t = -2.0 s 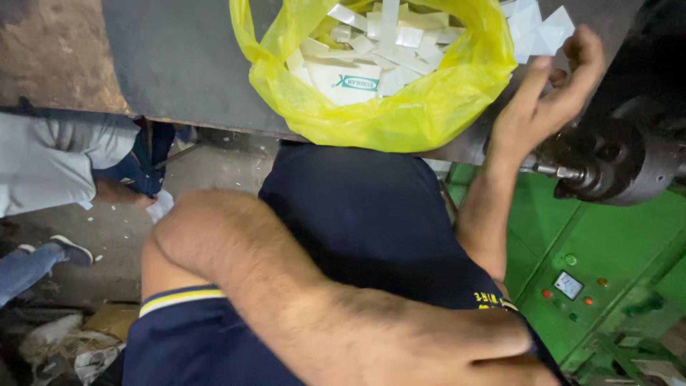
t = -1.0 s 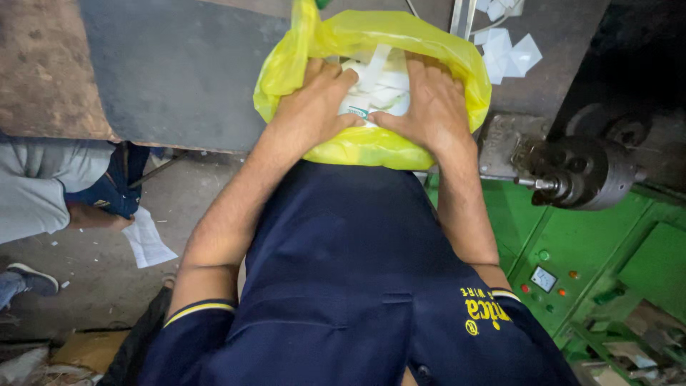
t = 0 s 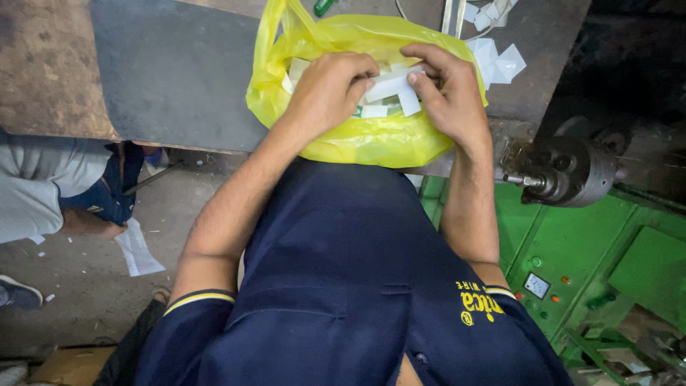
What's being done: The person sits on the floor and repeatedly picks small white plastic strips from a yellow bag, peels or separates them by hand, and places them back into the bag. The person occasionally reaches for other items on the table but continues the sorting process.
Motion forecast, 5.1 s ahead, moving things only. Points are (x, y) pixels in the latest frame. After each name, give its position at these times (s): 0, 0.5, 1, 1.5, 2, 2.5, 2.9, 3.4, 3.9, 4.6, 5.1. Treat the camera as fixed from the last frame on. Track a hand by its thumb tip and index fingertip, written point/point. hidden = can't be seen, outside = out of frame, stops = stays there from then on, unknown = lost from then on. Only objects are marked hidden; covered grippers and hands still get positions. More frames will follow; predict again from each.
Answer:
white plastic strip: (390, 83) (387, 70) (395, 84) (396, 81) (376, 73) (369, 73) hidden hidden hidden hidden hidden
white plastic strip: hidden hidden hidden hidden hidden hidden hidden hidden hidden (376, 92) (367, 106)
left hand: (371, 85)/(374, 73) (363, 70)/(362, 63) (369, 101)/(362, 96) (356, 95)/(356, 89) (342, 84)/(354, 71) (356, 113)/(344, 90) (359, 117)/(343, 54) (346, 124)/(344, 75) (349, 126)/(347, 101) (341, 135)/(346, 107) (343, 136)/(341, 112)
right hand: (413, 77)/(407, 52) (419, 81)/(418, 54) (422, 69)/(425, 62) (431, 67)/(438, 51) (413, 86)/(408, 68) (385, 91)/(382, 50) (381, 113)/(392, 35) (391, 113)/(395, 44) (405, 57)/(400, 41) (411, 53)/(403, 39) (378, 103)/(377, 93)

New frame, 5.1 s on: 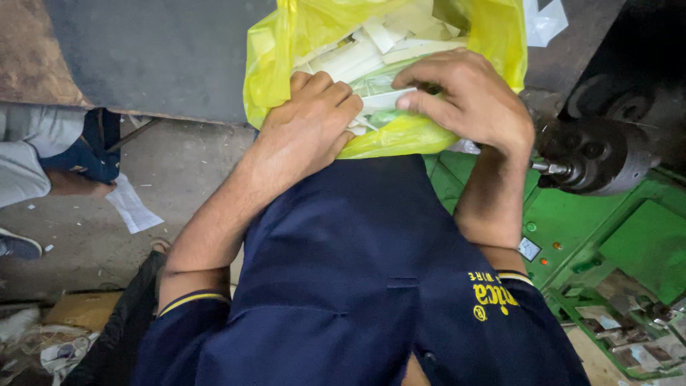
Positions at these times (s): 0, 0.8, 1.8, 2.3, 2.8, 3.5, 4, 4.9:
yellow plastic bag of strips: (384, 69) (414, 99) outside outside outside (468, 21) (400, 7) (388, 30)
left hand: (354, 136)/(354, 109) (370, 171)/(381, 119) outside outside outside outside outside outside

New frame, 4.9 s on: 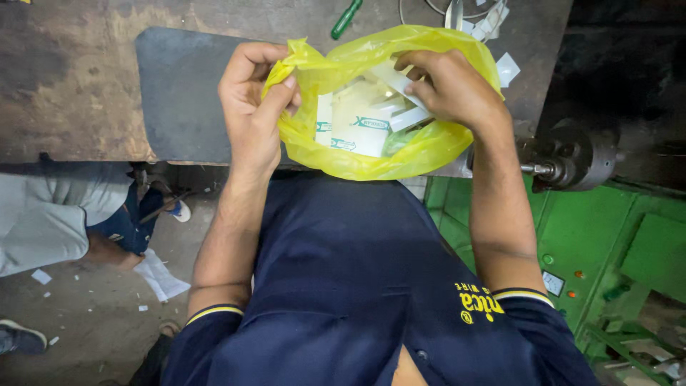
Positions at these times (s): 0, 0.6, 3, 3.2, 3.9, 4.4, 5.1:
yellow plastic bag of strips: (384, 102) (347, 148) (307, 70) (327, 16) (394, 96) (371, 109) (365, 112)
left hand: (291, 79)/(282, 60) (254, 86)/(251, 74) (262, 71)/(261, 60) (246, 43)/(239, 23) (310, 86)/(306, 47) (343, 123)/(325, 73) (340, 138)/(322, 65)
right hand: (410, 88)/(399, 65) (429, 125)/(417, 111) unknown

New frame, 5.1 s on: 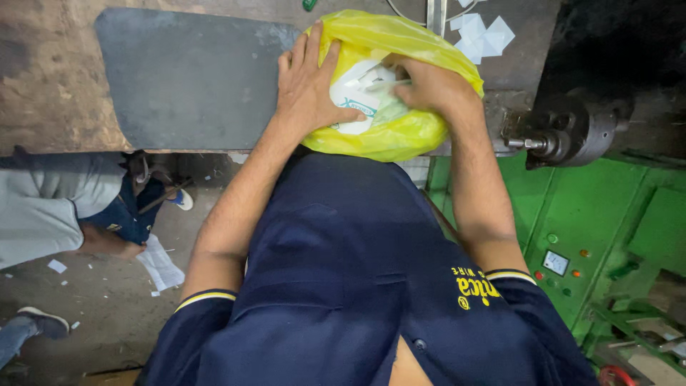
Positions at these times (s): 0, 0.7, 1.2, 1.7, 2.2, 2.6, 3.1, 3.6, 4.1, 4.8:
yellow plastic bag of strips: (386, 86) (352, 101) (322, 153) (322, 153) (322, 153) (322, 153) (322, 153) (322, 153) (426, 110) (409, 107)
long translucent white plastic strip: hidden (376, 83) (351, 83) (322, 85) (285, 80) (385, 66) (385, 112) (409, 129) (384, 68) (425, 119)
left hand: (357, 119)/(333, 42) (363, 102)/(355, 78) (336, 113)/(321, 87) (281, 96)/(279, 79) (214, 95)/(211, 89) (251, 60)/(250, 43) (381, 57)/(389, 41) (349, 112)/(346, 99) (319, 70)/(320, 62) (401, 150)/(381, 88)
right hand: (399, 94)/(392, 68) (405, 71)/(406, 67) (416, 57)/(404, 40) (388, 70)/(384, 64) (376, 58)/(363, 52) (472, 87)/(477, 73) (403, 147)/(405, 141) (478, 104)/(482, 99) (412, 92)/(398, 66) (429, 122)/(418, 115)

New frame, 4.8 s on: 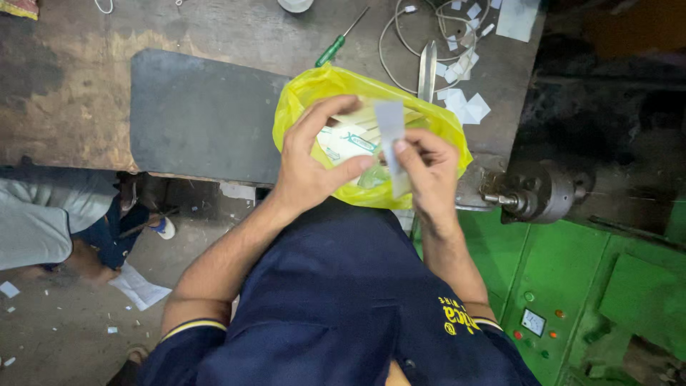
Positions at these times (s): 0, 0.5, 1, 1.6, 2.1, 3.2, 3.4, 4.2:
long translucent white plastic strip: (392, 145) (385, 153) (356, 188) (372, 200) (391, 205) (394, 178) (391, 175) (237, 129)
left hand: (365, 162)/(351, 109) (382, 162)/(386, 146) (392, 206)/(396, 195) (401, 229)/(409, 212) (396, 216)/(400, 206) (402, 185)/(402, 179) (385, 182)/(387, 177) (201, 112)/(202, 118)
right hand: (395, 147)/(387, 142) (401, 159)/(402, 149) (413, 204)/(407, 196) (413, 211)/(415, 210) (415, 208)/(415, 208) (405, 185)/(412, 180) (408, 191)/(415, 180) (412, 270)/(418, 165)

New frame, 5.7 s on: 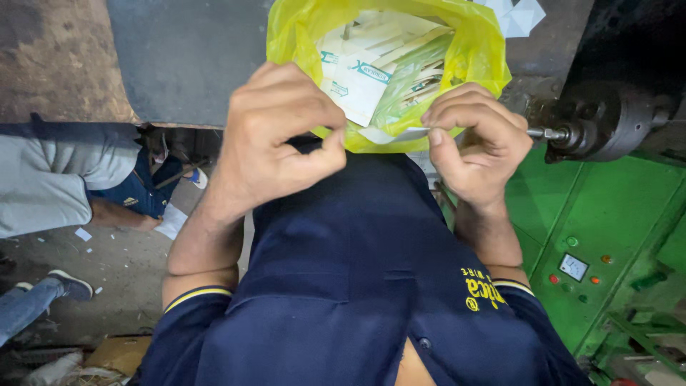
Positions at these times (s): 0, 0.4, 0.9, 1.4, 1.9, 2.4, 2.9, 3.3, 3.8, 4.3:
long translucent white plastic strip: (384, 135) (404, 143) (407, 149) (325, 85) (345, 116) (367, 124) (350, 130) (358, 144) (367, 144) (406, 142)
left hand: (343, 134)/(341, 125) (394, 154)/(388, 144) (399, 158)/(393, 154) (238, 62)/(225, 63) (400, 116)/(406, 100) (408, 121)/(408, 112) (416, 149)/(417, 138) (415, 166)/(427, 148) (412, 156)/(417, 144) (413, 153)/(410, 141)
right hand: (426, 125)/(432, 120) (415, 142)/(420, 132) (414, 142)/(421, 140) (397, 114)/(396, 98) (416, 103)/(411, 93) (434, 114)/(424, 108) (423, 149)/(427, 140) (430, 150)/(436, 150) (428, 153)/(431, 149) (414, 149)/(414, 144)

